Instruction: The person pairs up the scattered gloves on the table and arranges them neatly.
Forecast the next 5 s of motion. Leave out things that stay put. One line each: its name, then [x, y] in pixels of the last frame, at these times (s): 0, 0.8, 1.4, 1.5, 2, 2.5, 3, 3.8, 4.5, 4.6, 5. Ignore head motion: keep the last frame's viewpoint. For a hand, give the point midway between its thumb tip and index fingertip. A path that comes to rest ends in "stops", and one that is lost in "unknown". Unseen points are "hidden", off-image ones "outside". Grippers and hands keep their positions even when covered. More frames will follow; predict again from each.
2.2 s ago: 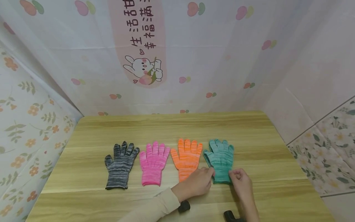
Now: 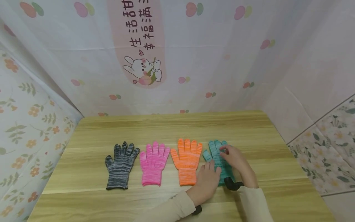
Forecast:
left hand: [218, 176] [224, 170] [224, 170] [224, 170] [224, 174] [228, 185] [231, 182] [227, 176] [229, 175] stops
right hand: [223, 152] [224, 146] [215, 143] [215, 143] [216, 144] [215, 141] [215, 140] [229, 139] [232, 144] [231, 144] [235, 147]

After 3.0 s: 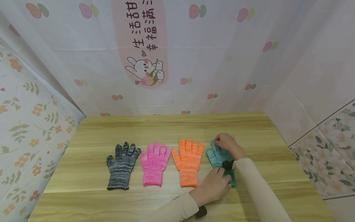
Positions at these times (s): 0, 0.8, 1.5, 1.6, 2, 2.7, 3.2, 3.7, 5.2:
left hand: [232, 184] [229, 177] [230, 177] [230, 176] [231, 174] [232, 177] [226, 180] [226, 189] [217, 182]
right hand: [217, 142] [230, 141] [233, 145] [232, 145] [237, 149] [236, 149] [229, 150] [218, 159] [219, 158]

